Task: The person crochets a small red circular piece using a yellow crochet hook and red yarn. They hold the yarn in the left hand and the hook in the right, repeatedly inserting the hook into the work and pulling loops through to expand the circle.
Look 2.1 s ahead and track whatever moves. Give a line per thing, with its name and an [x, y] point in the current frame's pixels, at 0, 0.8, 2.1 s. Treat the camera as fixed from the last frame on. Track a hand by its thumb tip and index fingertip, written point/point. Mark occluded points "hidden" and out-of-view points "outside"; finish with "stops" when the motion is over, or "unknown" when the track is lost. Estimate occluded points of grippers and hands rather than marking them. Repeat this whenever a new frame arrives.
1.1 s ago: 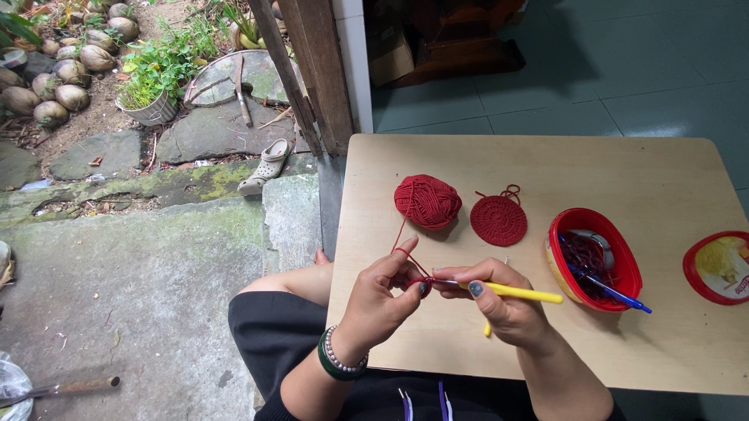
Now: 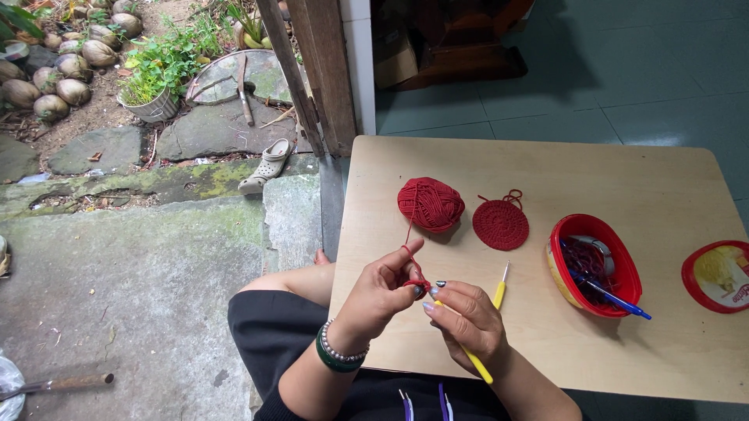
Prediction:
yellow crochet hook: [461, 338] [475, 334] [484, 284]
left hand: [422, 289]/[424, 239] [427, 288]/[427, 241] [437, 293]/[439, 258]
right hand: [437, 319]/[429, 308] [456, 321]/[441, 306] [479, 278]/[468, 275]

